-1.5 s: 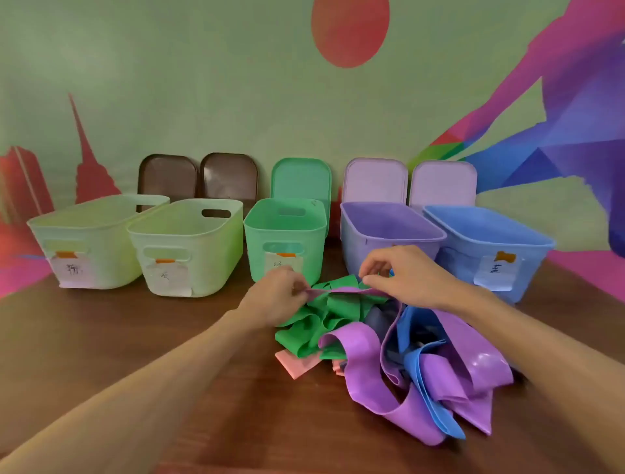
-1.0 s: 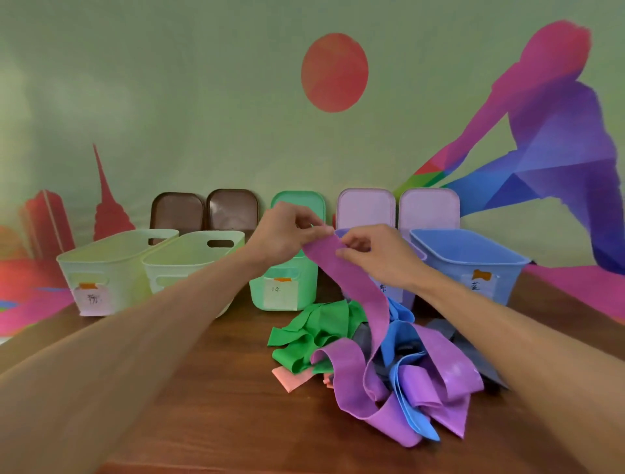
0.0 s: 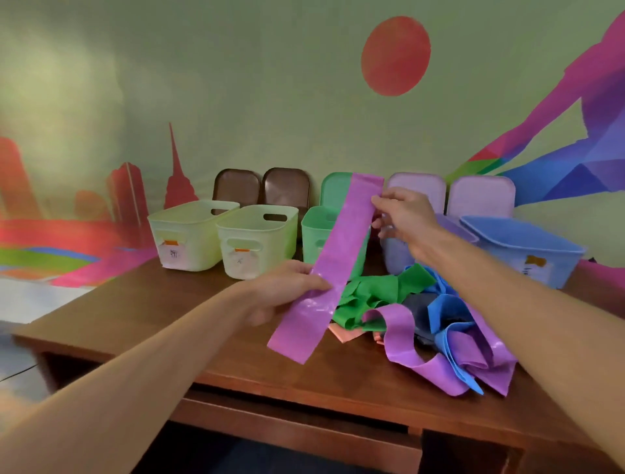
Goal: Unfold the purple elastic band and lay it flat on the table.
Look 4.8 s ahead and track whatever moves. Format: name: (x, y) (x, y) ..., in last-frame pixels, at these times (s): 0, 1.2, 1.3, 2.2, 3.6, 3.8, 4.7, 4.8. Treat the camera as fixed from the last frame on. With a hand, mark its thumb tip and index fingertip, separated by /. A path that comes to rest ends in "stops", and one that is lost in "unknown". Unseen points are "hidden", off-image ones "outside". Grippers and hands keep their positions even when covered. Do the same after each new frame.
purple elastic band: (332, 266) (276, 332) stops
purple elastic band: (403, 350) (403, 350) (403, 350) (401, 352) (421, 278) (414, 266) (280, 322) (276, 329)
left hand: (333, 286)/(334, 291) (285, 323)/(285, 317) (298, 319)/(299, 315) (368, 301)/(356, 308) (403, 294)/(404, 293) (396, 291)/(398, 293) (276, 328)/(270, 332) (274, 332)/(268, 337)
right hand: (372, 200)/(371, 200) (317, 280)/(315, 280) (329, 281)/(326, 282) (374, 303)/(382, 294) (407, 195)/(407, 192) (416, 181)/(418, 177) (337, 264)/(344, 252) (327, 271)/(334, 259)

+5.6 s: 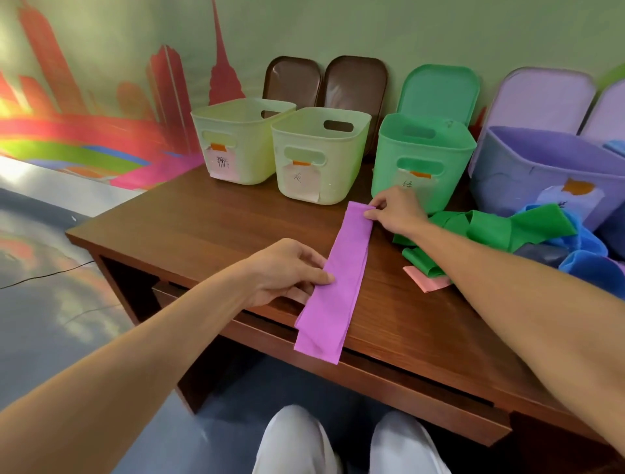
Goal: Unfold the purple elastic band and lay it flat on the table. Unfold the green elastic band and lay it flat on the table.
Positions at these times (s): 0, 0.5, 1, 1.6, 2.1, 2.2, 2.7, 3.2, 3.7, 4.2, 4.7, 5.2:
green elastic band: hidden hidden hidden (489, 253) (486, 253) (489, 247) (530, 211) (556, 202) (569, 184) (481, 191) (353, 221) (305, 257)
left hand: (337, 277)/(336, 275) (342, 284)/(332, 263) (343, 284)/(348, 246) (464, 265)/(469, 245) (486, 245)/(484, 237) (482, 235)/(481, 229) (543, 189)/(530, 193) (538, 210)/(533, 208) (567, 184)/(547, 184) (494, 191)/(475, 203) (329, 240)/(335, 249) (283, 282)/(287, 279)
right hand: (363, 211)/(367, 206) (364, 210)/(371, 202) (398, 214)/(397, 213) (513, 240)/(509, 239) (497, 263)/(494, 242) (508, 254)/(506, 235) (586, 193)/(562, 196) outside outside outside (442, 157)/(441, 144) (338, 194)/(337, 192)

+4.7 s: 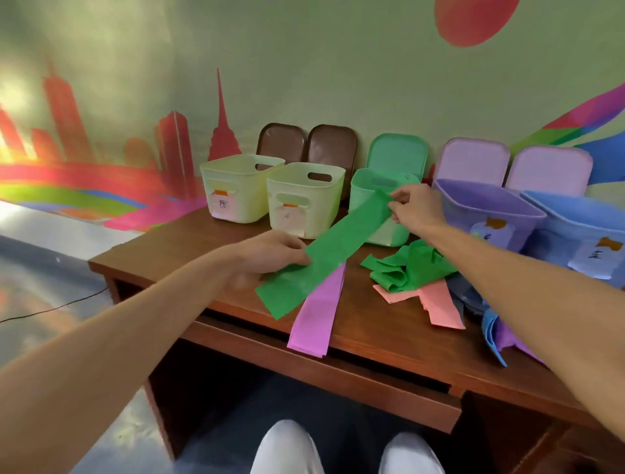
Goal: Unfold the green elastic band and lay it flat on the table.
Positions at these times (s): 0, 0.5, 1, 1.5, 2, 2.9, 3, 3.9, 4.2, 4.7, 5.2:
green elastic band: (329, 251) (291, 284) (287, 293) (282, 280) stops
green elastic band: hidden hidden hidden (411, 269) (411, 269) (426, 245) (429, 247) (409, 237) (353, 239) (289, 260) (286, 274)
left hand: (311, 260)/(316, 268) (276, 296)/(279, 296) (276, 302)/(264, 287) (320, 282)/(318, 272) (414, 284)/(414, 281) (433, 250)/(420, 243) (431, 248)/(416, 247) (402, 216)/(379, 228) (326, 220)/(326, 232) (261, 271)/(255, 273) (258, 295)/(262, 289)
right hand: (391, 204)/(391, 195) (318, 232)/(316, 231) (310, 241)/(313, 240) (361, 232)/(358, 234) (450, 243)/(449, 244) (476, 222)/(476, 220) (482, 225)/(486, 223) (487, 244)/(493, 242) (454, 246)/(435, 238) (359, 222)/(349, 216) (315, 228)/(320, 221)

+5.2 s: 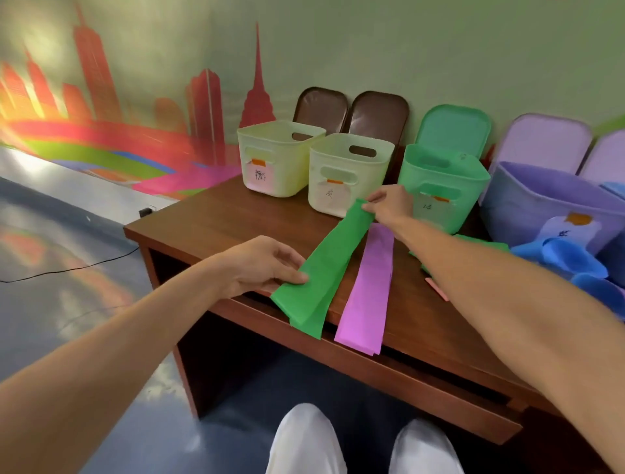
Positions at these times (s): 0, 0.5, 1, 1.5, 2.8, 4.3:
green elastic band: (328, 257) (326, 276) (326, 276) (342, 262) stops
green elastic band: hidden hidden hidden (459, 262) (477, 261) (596, 195)
left hand: (306, 281)/(309, 273) (314, 290)/(313, 284) (315, 297)/(304, 280) (342, 287)/(348, 274) (460, 273)/(465, 267) (549, 219)/(548, 221)
right hand: (361, 209)/(367, 201) (345, 224)/(347, 217) (345, 223)/(352, 219) (396, 225)/(399, 221) (492, 259)/(491, 258) outside

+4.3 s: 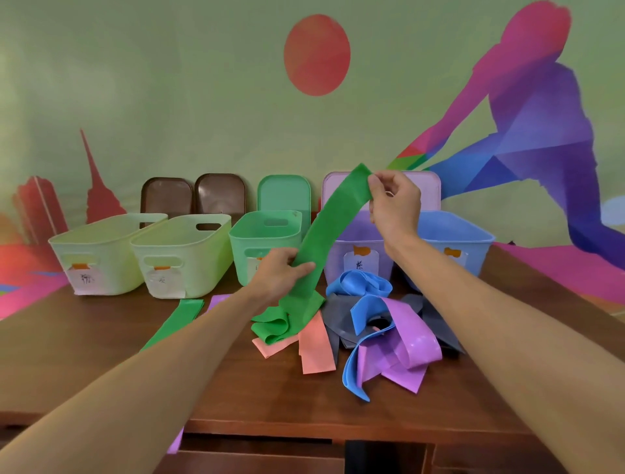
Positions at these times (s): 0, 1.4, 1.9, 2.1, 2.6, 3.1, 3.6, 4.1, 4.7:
green elastic band: (318, 242) (140, 372) (153, 368) (154, 369) (151, 373) (153, 355) stops
left hand: (314, 263)/(315, 264) (108, 389)/(112, 391) (127, 372)/(129, 373) (125, 373)/(128, 375) (111, 399)/(109, 394) (121, 381)/(124, 368) (232, 351)/(238, 346) (248, 305)/(247, 303) (247, 293)/(252, 291)
right hand: (373, 177)/(369, 178) (195, 294)/(194, 291) (191, 298)/(192, 299) (193, 296)/(193, 298) (192, 298)/(193, 296) (205, 295)/(205, 296) (264, 298)/(266, 296) (280, 300)/(276, 303) (275, 298)/(273, 285)

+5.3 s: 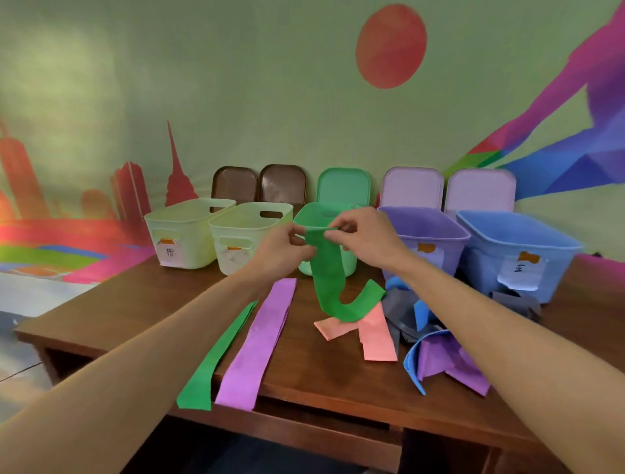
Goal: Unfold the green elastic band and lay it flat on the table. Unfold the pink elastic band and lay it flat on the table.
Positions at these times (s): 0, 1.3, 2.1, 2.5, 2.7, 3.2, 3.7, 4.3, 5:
green elastic band: (330, 283) (294, 268) (213, 332) (217, 336) (220, 336) (222, 333) stops
pink elastic band: (374, 327) (374, 327) (374, 327) (374, 327) (374, 327) (374, 327) (374, 327) (372, 319) (381, 296)
left hand: (315, 249)/(314, 236) (282, 288)/(289, 293) (202, 345)/(206, 348) (206, 347)/(204, 346) (209, 345)/(206, 342) (211, 347)/(200, 326) (280, 327)/(285, 319) (378, 360)/(377, 346) (367, 303)/(366, 291)
right hand: (324, 233)/(326, 232) (355, 189)/(357, 184) (261, 270)/(270, 269) (248, 281)/(256, 279) (252, 279)/(260, 277) (259, 275)/(262, 273) (320, 284)/(320, 283) (376, 307)/(374, 307) (399, 284)/(396, 284)

